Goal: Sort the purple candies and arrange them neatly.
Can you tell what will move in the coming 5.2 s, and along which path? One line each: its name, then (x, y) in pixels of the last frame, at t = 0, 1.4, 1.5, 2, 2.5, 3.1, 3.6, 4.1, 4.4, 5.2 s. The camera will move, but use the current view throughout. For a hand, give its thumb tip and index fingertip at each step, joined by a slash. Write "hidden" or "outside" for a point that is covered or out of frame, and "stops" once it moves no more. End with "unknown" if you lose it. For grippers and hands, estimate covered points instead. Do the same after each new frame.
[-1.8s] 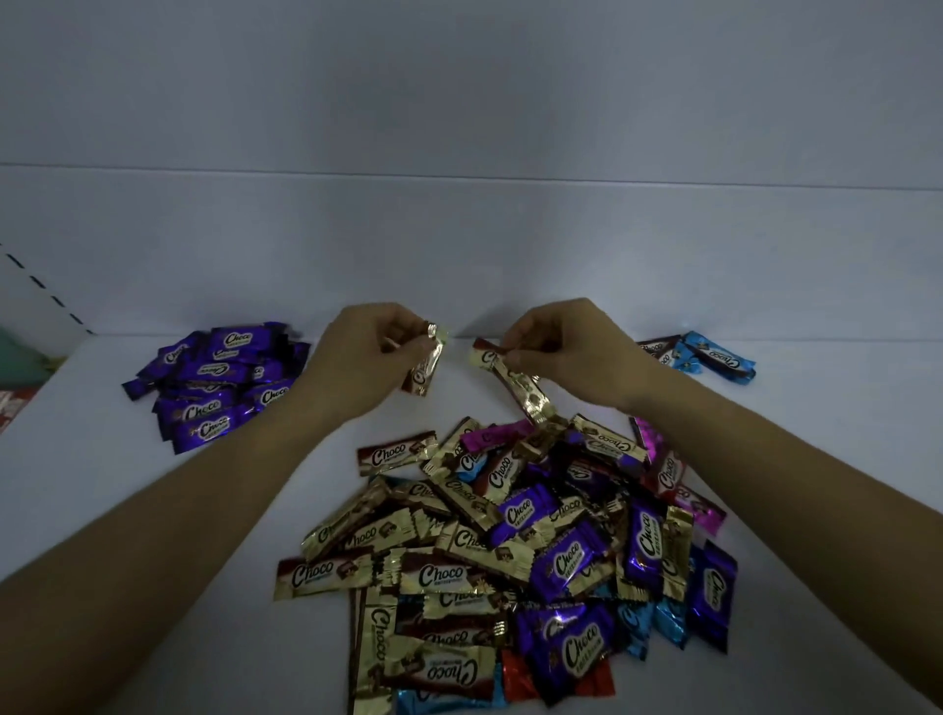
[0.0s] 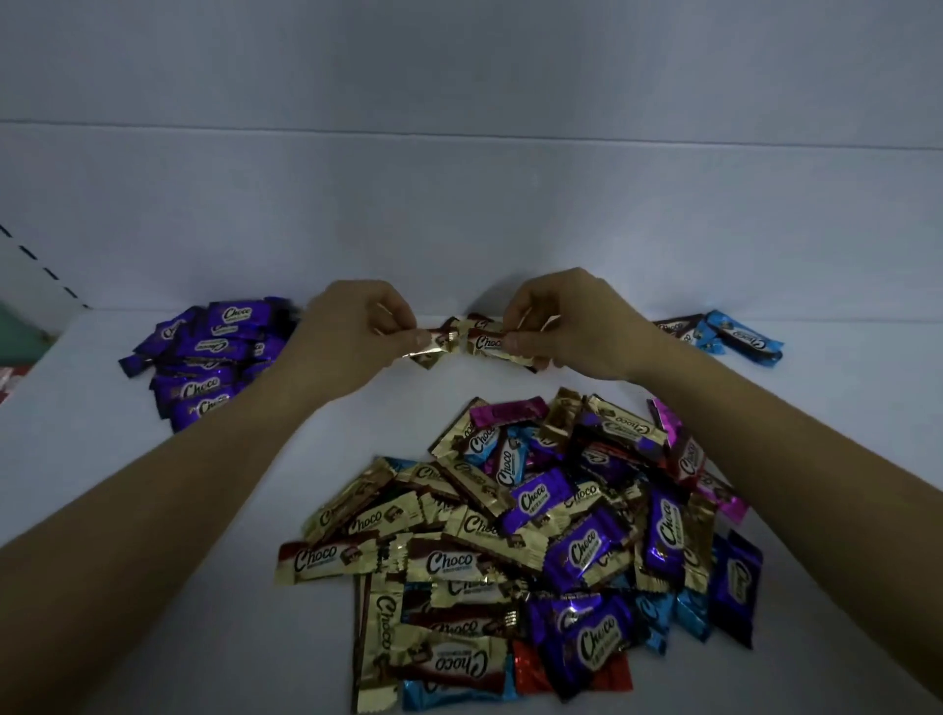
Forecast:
gold and brown Choco candy: (349, 498) (359, 494) (359, 493) (415, 352) (438, 337) (427, 349) (427, 349) (427, 349) hidden hidden
gold and brown Choco candy: (473, 485) (453, 482) (453, 482) (496, 346) (498, 331) (483, 346) (483, 346) hidden hidden hidden
gold and brown Choco candy: hidden hidden hidden (348, 503) (348, 503) (348, 503) (348, 503) (339, 414) (415, 335) (424, 335)
gold and brown Choco candy: (383, 519) (383, 519) (383, 519) (383, 519) (383, 519) (383, 519) (375, 524) (415, 442) (489, 331) (476, 342)
left hand: (431, 339)/(411, 331) (344, 511)/(341, 505) (337, 502)/(334, 504) (403, 351)/(397, 345) (425, 325)/(410, 326) (356, 482)/(354, 450) (355, 507)/(352, 490) (350, 419)/(328, 421) (417, 353)/(397, 340) (397, 407)/(393, 373)
right hand: (505, 343)/(510, 332) (464, 496)/(452, 458) (468, 489)/(458, 462) (516, 345)/(515, 334) (505, 306)/(517, 309) (426, 478)/(408, 440) (384, 537)/(378, 501) (436, 459)/(436, 427) (493, 352)/(506, 336) (487, 377)/(484, 353)

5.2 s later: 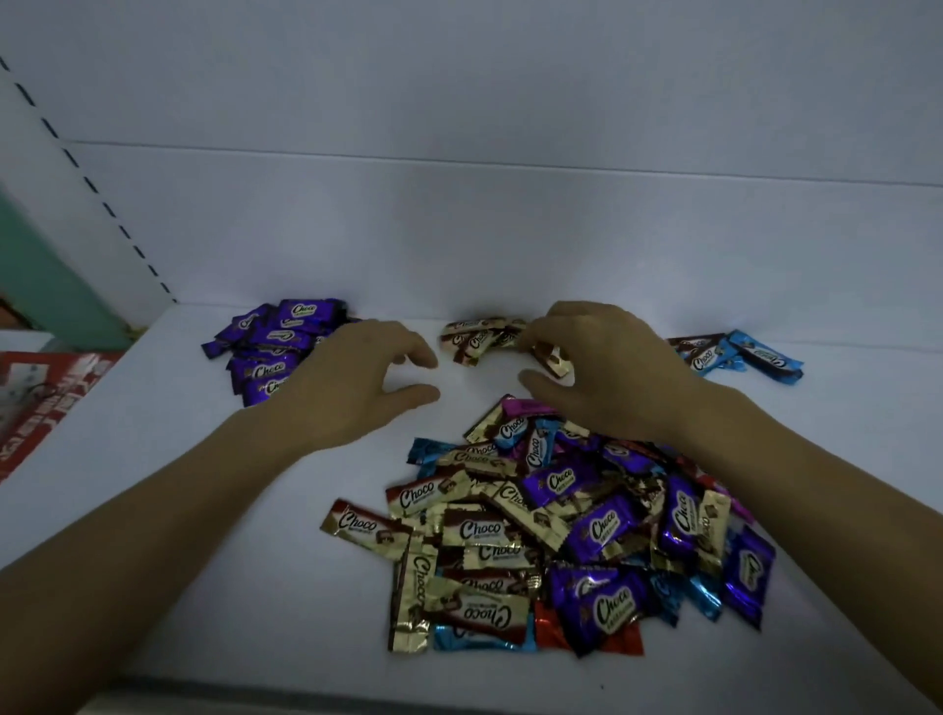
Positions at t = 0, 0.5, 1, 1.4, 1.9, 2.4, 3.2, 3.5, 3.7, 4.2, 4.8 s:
gold and brown Choco candy: (367, 529) (367, 529) (352, 536) (365, 445) (468, 329) (469, 325) (472, 332) (472, 332) (472, 332) (472, 332) hidden
gold and brown Choco candy: (427, 494) (427, 490) (426, 485) (460, 425) (535, 329) (529, 324) (532, 331) (532, 331) (532, 331) (532, 331) hidden
gold and brown Choco candy: (474, 457) (474, 457) (474, 457) (474, 457) (474, 457) (474, 457) (484, 462) (486, 468) (472, 463) (442, 419) (473, 330)
gold and brown Choco candy: hidden hidden hidden hidden (518, 504) (518, 504) (518, 504) (520, 512) (520, 512) (513, 462) (521, 317)
left hand: (439, 393)/(436, 364) (358, 532)/(371, 491) (346, 552)/(346, 519) (364, 460)/(358, 428) (466, 343)/(452, 325) (459, 334)/(451, 316) (479, 477)/(486, 441) (480, 480)/(485, 450) (472, 479)/(472, 449) (442, 431)/(443, 408) (481, 339)/(472, 324)
right hand: (521, 369)/(518, 350) (415, 504)/(407, 461) (418, 502)/(419, 470) (459, 447)/(464, 420) (527, 337)/(537, 330) (535, 337)/(540, 314) (507, 544)/(519, 488) (519, 544)/(514, 492) (521, 545)/(514, 497) (512, 478)/(511, 453) (519, 315)/(532, 305)

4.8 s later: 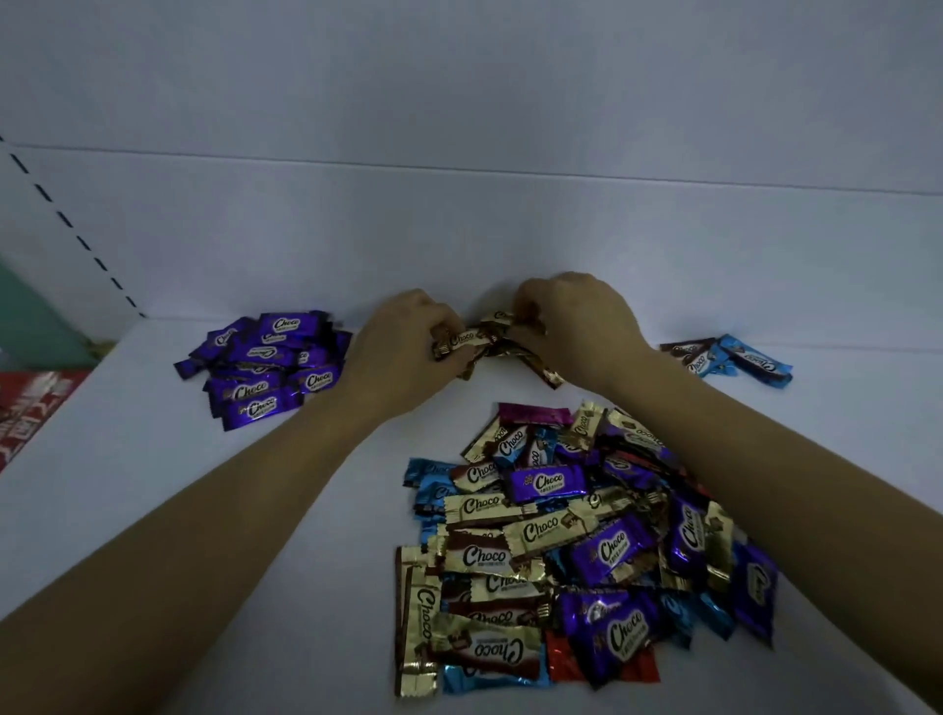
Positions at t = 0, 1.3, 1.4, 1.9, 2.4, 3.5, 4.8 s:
blue Choco candy: (430, 473) (429, 470) (427, 467) (429, 416) (643, 345) (690, 352) hidden
blue Choco candy: (511, 444) (516, 441) (515, 436) (512, 398) (713, 343) (749, 347) hidden
left hand: (475, 352)/(464, 335) (421, 488)/(435, 457) (420, 482)/(427, 455) (410, 415)/(419, 401) (608, 329)/(620, 323) (501, 436)/(498, 415) (453, 431)/(450, 402)
right hand: (512, 325)/(525, 314) (519, 442)/(501, 430) (515, 439)/(501, 427) (524, 407)/(521, 393) (734, 347)/(724, 336) (565, 413)/(532, 401) (585, 437)/(565, 393)

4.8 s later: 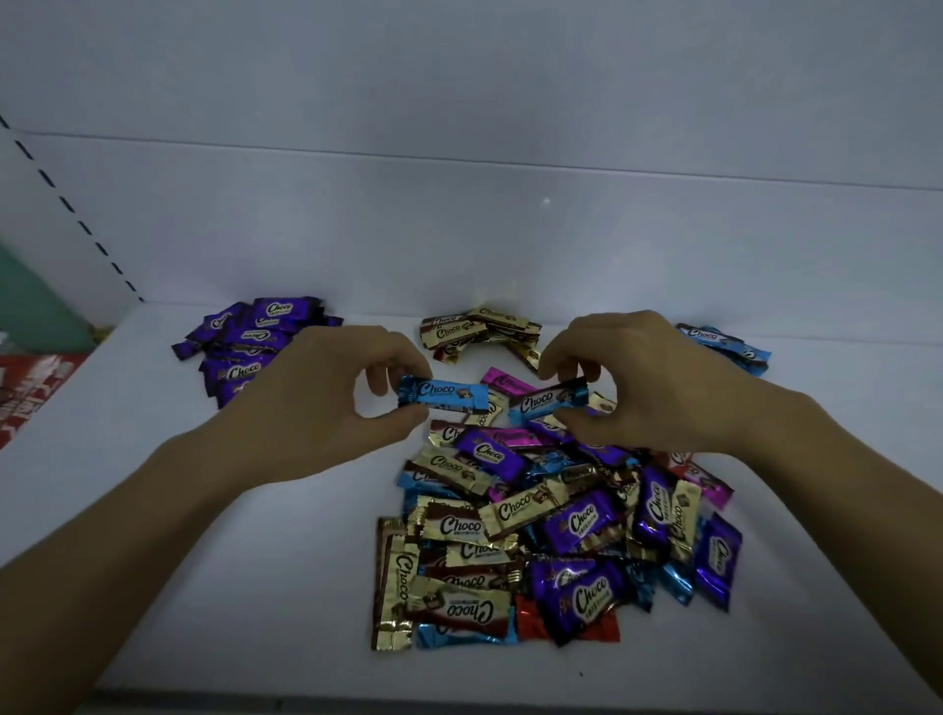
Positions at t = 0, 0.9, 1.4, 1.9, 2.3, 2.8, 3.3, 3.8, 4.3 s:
blue Choco candy: (443, 394) (653, 340) stops
blue Choco candy: (550, 400) (710, 335) (719, 341) stops
purple Choco candy: (491, 454) (491, 454) (491, 454) (491, 446) (486, 441) (312, 372) (223, 352) (234, 360) (238, 363)
purple Choco candy: hidden hidden (626, 423) (544, 419) (543, 423) (419, 366) (271, 306) stops
left hand: (431, 407)/(430, 381) (669, 346)/(651, 318) (541, 397)/(540, 384) (481, 459)/(507, 429) (483, 446)/(503, 420) (307, 390)/(304, 374) (217, 369)/(203, 351) (228, 374)/(215, 340) (394, 407)/(398, 352)
right hand: (558, 416)/(541, 375) (725, 338)/(733, 319) (611, 392)/(591, 366) (528, 441)/(556, 415) (537, 440)/(542, 410) (413, 386)/(419, 366) (282, 316)/(277, 305) (298, 330)/(284, 297) (489, 401)/(472, 362)

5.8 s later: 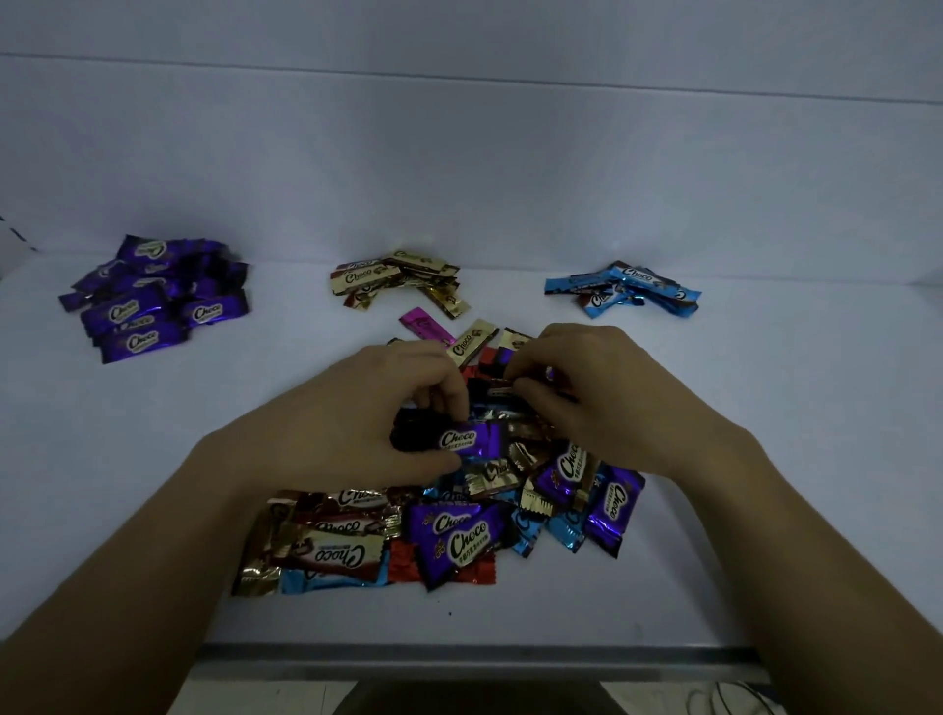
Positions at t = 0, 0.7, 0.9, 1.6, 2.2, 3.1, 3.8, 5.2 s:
purple Choco candy: (460, 439) (277, 357) (155, 341) (125, 345) (117, 348) stops
purple Choco candy: (504, 391) (403, 350) (293, 312) (178, 312) stops
blue Choco candy: hidden (327, 430) (327, 430) (327, 430) (332, 423) (339, 412) (410, 314) (588, 280)
blue Choco candy: hidden (433, 444) (433, 444) (433, 444) (433, 444) (426, 440) (513, 332) (647, 277)
left hand: (462, 460)/(467, 416) (284, 379)/(279, 341) (165, 358)/(151, 326) (132, 364)/(116, 328) (323, 428)/(340, 419) (318, 400)/(327, 397) (384, 307)/(392, 312) (360, 372)/(365, 352)
right hand: (514, 379)/(503, 377) (430, 360)/(417, 346) (324, 316)/(304, 298) (214, 310)/(220, 290) (404, 406)/(394, 389) (430, 431)/(427, 427) (527, 326)/(523, 317) (428, 363)/(422, 336)

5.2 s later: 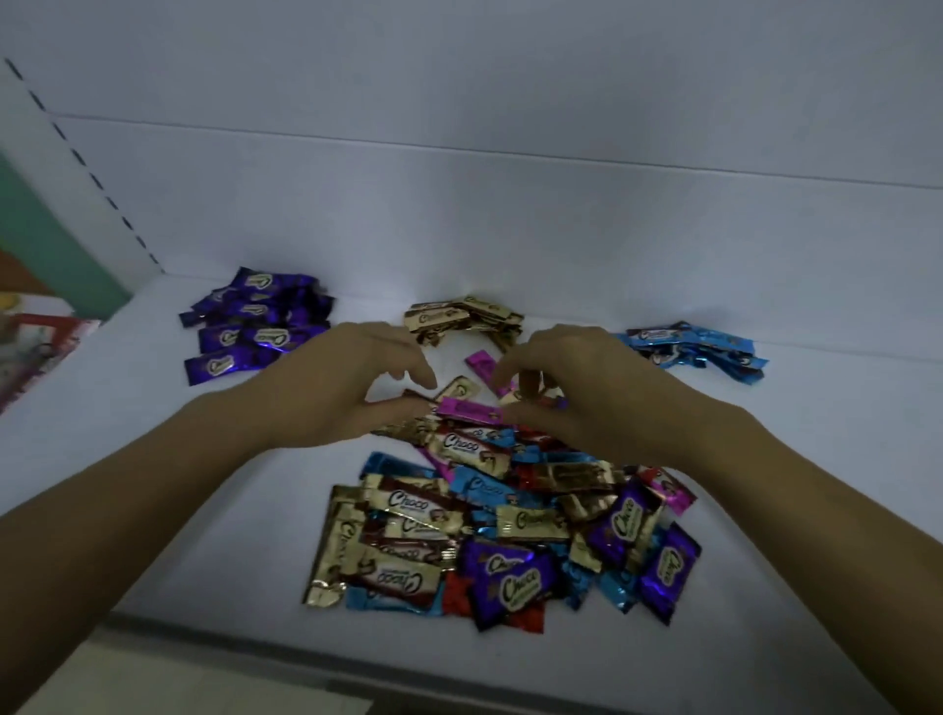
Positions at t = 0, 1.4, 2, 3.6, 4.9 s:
blue Choco candy: (398, 469) (399, 429) (566, 327) (656, 330) hidden
blue Choco candy: (489, 491) (493, 440) (665, 378) (716, 336) (716, 336)
purple Choco candy: (625, 522) (625, 522) (625, 522) (625, 522) (321, 346)
purple Choco candy: hidden hidden (591, 413) (587, 409) (430, 318)
left hand: (432, 410)/(436, 391) (395, 441)/(397, 430) (561, 341)/(566, 314) (609, 513)/(583, 487) (309, 364)/(301, 346)
right hand: (496, 409)/(491, 381) (492, 460)/(481, 420) (659, 396)/(652, 362) (581, 409)/(578, 391) (435, 336)/(419, 295)

